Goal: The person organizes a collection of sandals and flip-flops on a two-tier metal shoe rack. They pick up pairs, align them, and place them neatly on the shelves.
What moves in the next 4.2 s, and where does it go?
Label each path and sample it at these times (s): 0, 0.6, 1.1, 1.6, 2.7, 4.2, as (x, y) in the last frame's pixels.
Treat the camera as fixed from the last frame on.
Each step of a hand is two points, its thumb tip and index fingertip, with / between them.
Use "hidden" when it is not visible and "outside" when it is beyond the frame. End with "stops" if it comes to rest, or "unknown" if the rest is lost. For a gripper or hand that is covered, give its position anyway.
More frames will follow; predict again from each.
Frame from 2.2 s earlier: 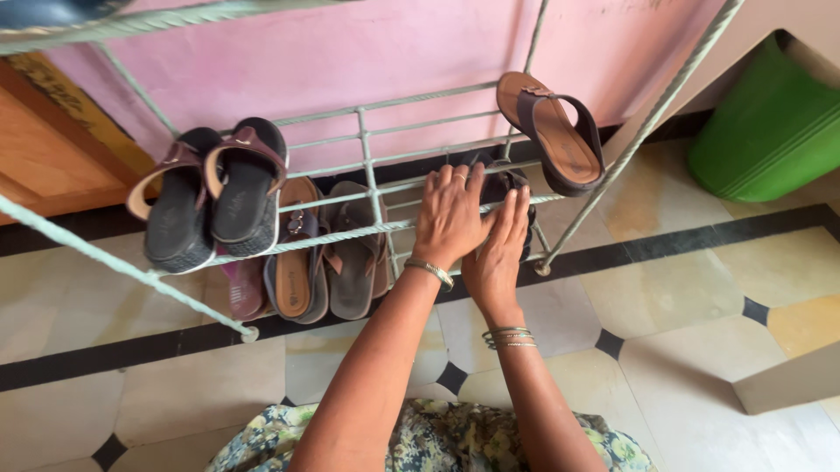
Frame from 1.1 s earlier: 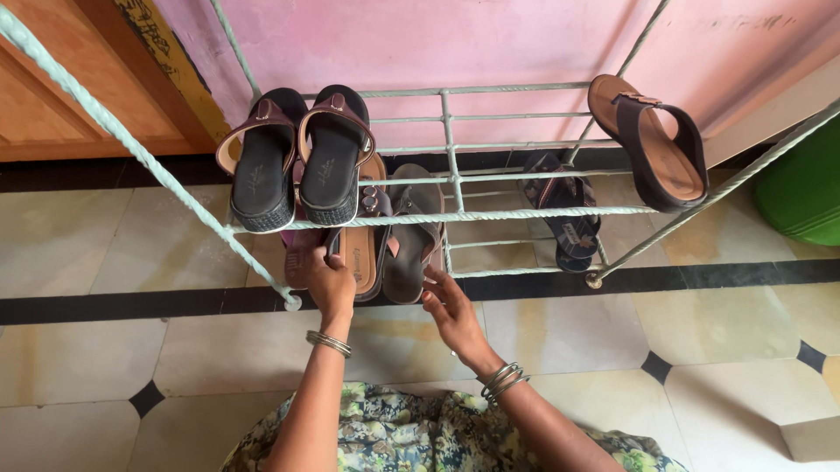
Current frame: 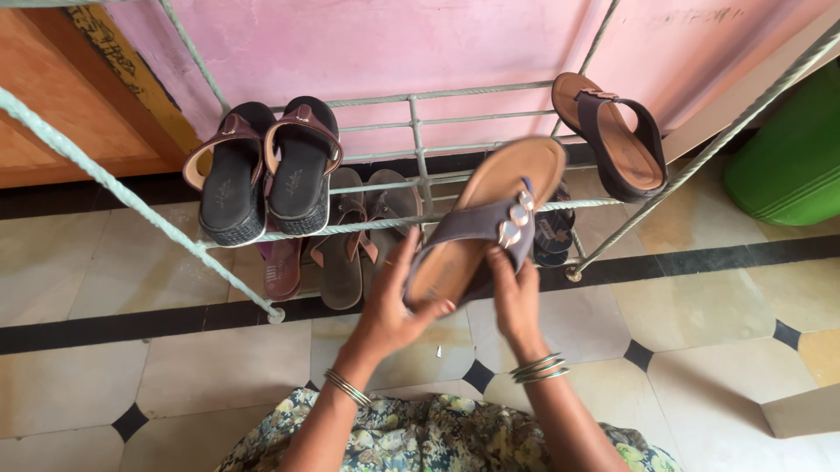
brown sandal with tan footbed: (483, 226) (483, 214) (508, 193) (545, 153) (564, 141) (556, 140)
left hand: (452, 308)/(413, 231) (486, 317)/(468, 268) (510, 287)/(482, 254) (557, 226)/(535, 197) (568, 214)/(546, 154) (562, 214)/(528, 167)
right hand: (497, 248)/(488, 244) (506, 240)/(506, 214) (520, 241)/(526, 203) (560, 227)/(596, 186) (591, 223)/(647, 180) (590, 224)/(632, 184)

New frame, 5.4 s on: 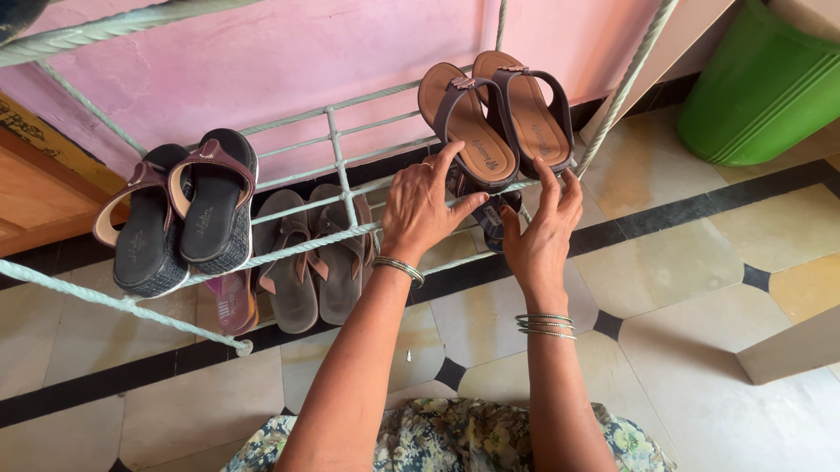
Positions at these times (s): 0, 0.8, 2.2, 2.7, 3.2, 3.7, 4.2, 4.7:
navy flip-flop: (493, 216) (493, 216) (494, 216) (551, 248) (498, 126) (392, 137) (387, 146) (345, 158)
left hand: (486, 198)/(455, 139) (485, 197)/(448, 134) (485, 204)/(424, 133) (479, 189)/(425, 134) (449, 170)/(415, 132) (400, 171)/(363, 131) (386, 158)/(341, 143) (332, 173)/(311, 148)
right hand: (506, 213)/(541, 161) (490, 216)/(501, 170) (492, 229)/(511, 221) (595, 202)/(601, 203) (575, 213)/(575, 196) (456, 215)/(457, 207) (432, 226)/(454, 181) (427, 242)/(455, 180)

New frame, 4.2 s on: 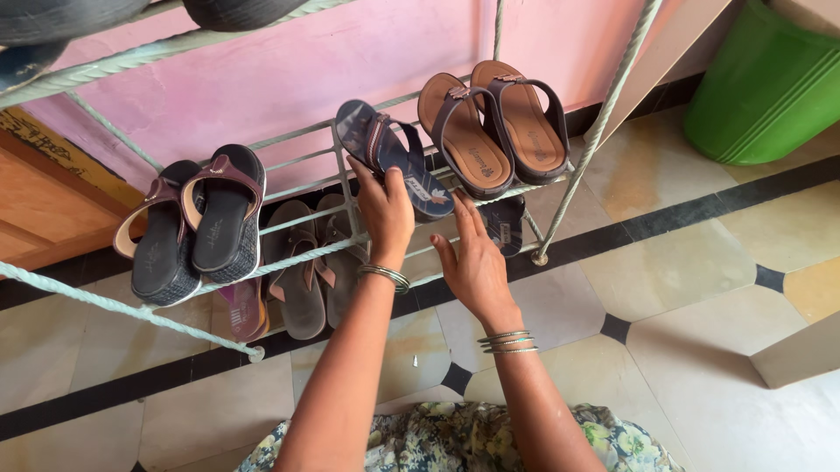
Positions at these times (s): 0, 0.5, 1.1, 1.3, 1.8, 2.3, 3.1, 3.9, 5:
navy flip-flop: (392, 159) (353, 170) (336, 169) (336, 167) (335, 166) (331, 166) (331, 166) (331, 168) (334, 178)
navy flip-flop: (505, 223) (505, 223) (505, 223) (505, 223) (505, 216) (538, 261) (403, 173) (398, 161) (395, 160)
left hand: (391, 170)/(349, 156) (340, 185)/(320, 161) (389, 184)/(349, 159) (387, 186)/(349, 164) (383, 187)/(345, 161) (373, 181)/(343, 162) (364, 185)/(342, 165) (402, 181)/(348, 163) (280, 200)/(257, 180)
right hand: (435, 235)/(457, 192) (432, 251)/(458, 191) (462, 235)/(463, 212) (501, 228)/(500, 221) (490, 240)/(513, 220) (572, 263)/(604, 258) (409, 241)/(450, 203) (427, 226)/(435, 217) (435, 234)/(434, 235)

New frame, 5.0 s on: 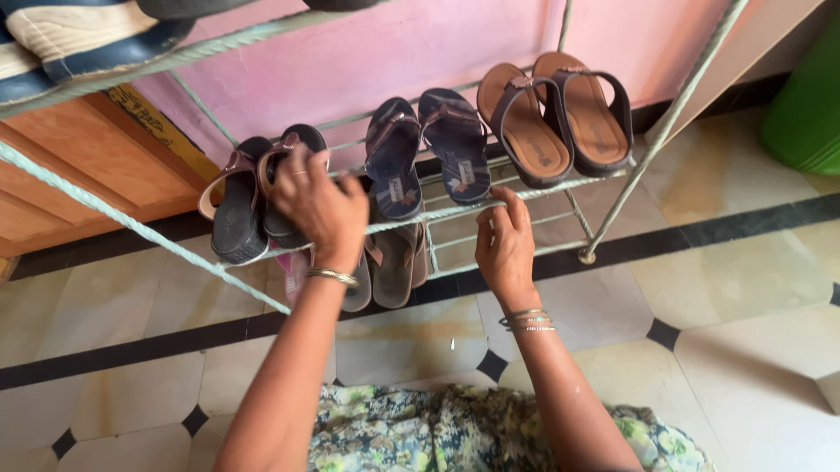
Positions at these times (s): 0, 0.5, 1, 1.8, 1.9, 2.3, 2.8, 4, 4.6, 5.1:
black wedge sandal with maroon strap: (238, 201) (238, 201) (245, 189) (280, 193) (279, 193) (272, 195) (245, 199) (218, 206) stops
black wedge sandal with maroon strap: (294, 177) (317, 169) (335, 174) (335, 174) (335, 174) (335, 174) (335, 174) (324, 167) (288, 183) (267, 196)
left hand: (344, 176)/(325, 155) (352, 197)/(343, 171) (289, 220)/(247, 195) (308, 246)/(259, 220) (309, 259)/(262, 235) (304, 246)/(242, 226) (269, 244)/(220, 231) (239, 256)/(192, 241) (233, 253)/(192, 241) (277, 249)/(259, 231)
right hand: (489, 218)/(488, 218) (488, 222)/(484, 220) (487, 222)/(483, 221) (489, 224)/(482, 223) (489, 226)/(482, 224) (488, 225)/(481, 225) (486, 229)/(480, 229) (288, 240)/(292, 191) (266, 256)/(264, 212) (290, 278)/(280, 234)

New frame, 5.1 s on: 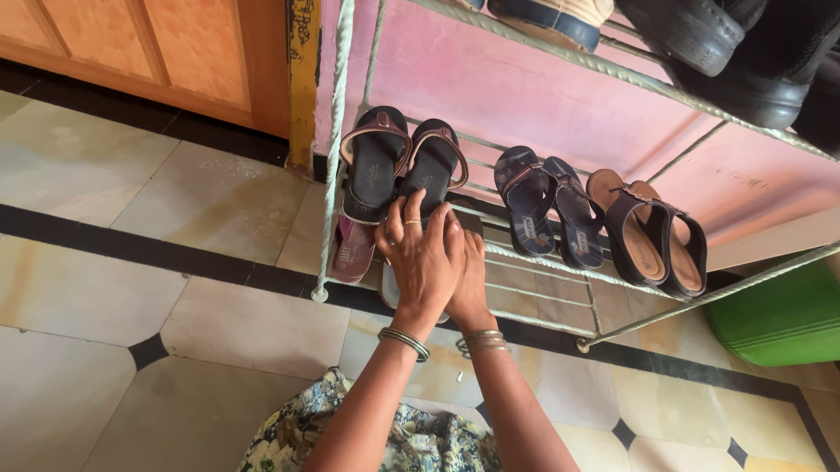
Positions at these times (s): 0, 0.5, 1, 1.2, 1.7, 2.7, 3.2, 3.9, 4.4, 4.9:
brown sandal with tan footbed: (626, 228) (626, 228) (626, 228) (626, 228) (626, 228) (629, 227) (614, 224) (599, 220) stops
brown sandal with tan footbed: (673, 243) (673, 243) (673, 243) (673, 243) (673, 243) (673, 243) (673, 243) (674, 238) (648, 234) (642, 234)
navy flip-flop: (525, 202) (528, 202) (489, 192) stops
navy flip-flop: (574, 214) (574, 214) (574, 214) (574, 214) (569, 209) (543, 204) stops
left hand: (453, 229)/(446, 206) (438, 234)/(444, 208) (444, 234)/(450, 217) (448, 237)/(452, 220) (506, 274)/(517, 248) (505, 288)/(544, 254) stops
right hand: (422, 256)/(444, 215) (511, 241)/(529, 223) (472, 239)/(488, 220) (490, 247)/(516, 226) (555, 248)/(574, 237) (618, 261)/(655, 251) (612, 264)/(624, 259) (670, 266)/(691, 262) (637, 272)/(657, 264) (631, 272)/(652, 259)

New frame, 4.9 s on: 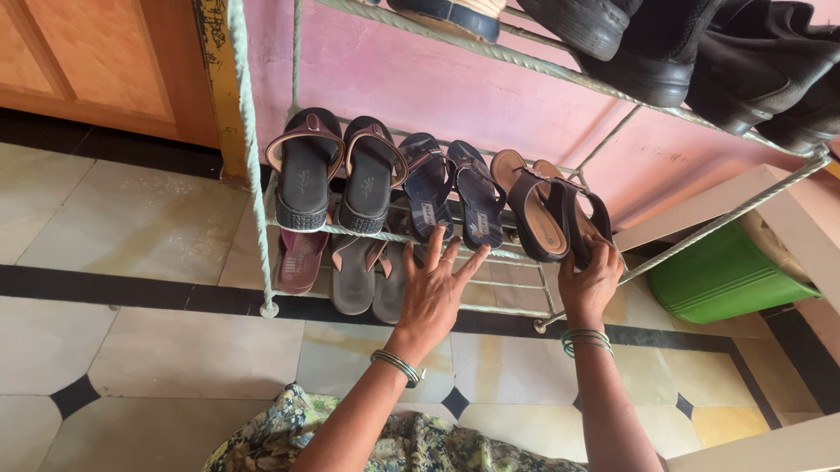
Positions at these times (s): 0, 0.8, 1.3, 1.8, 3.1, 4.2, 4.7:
brown sandal with tan footbed: (529, 207) (529, 207) (529, 207) (547, 208) (567, 213) stops
brown sandal with tan footbed: (577, 215) (599, 216) (600, 223) stops
navy flip-flop: (427, 187) (427, 187) (427, 187) (427, 187) (427, 187) (427, 187) (448, 189)
navy flip-flop: (476, 195) (476, 195) (476, 195) (476, 195) (503, 198) (528, 207) (528, 207)
left hand: (449, 284)/(486, 244) (449, 285)/(487, 245) (447, 285)/(485, 245) (449, 285)/(487, 245) (491, 279)/(503, 239) (482, 244)/(479, 216) (479, 243)/(469, 219)
right hand: (570, 253)/(586, 239) (582, 251)/(604, 240) (565, 245)/(583, 232) (540, 243)/(554, 231) (510, 297)/(535, 253) (524, 289)/(540, 260) (523, 290)/(539, 261)

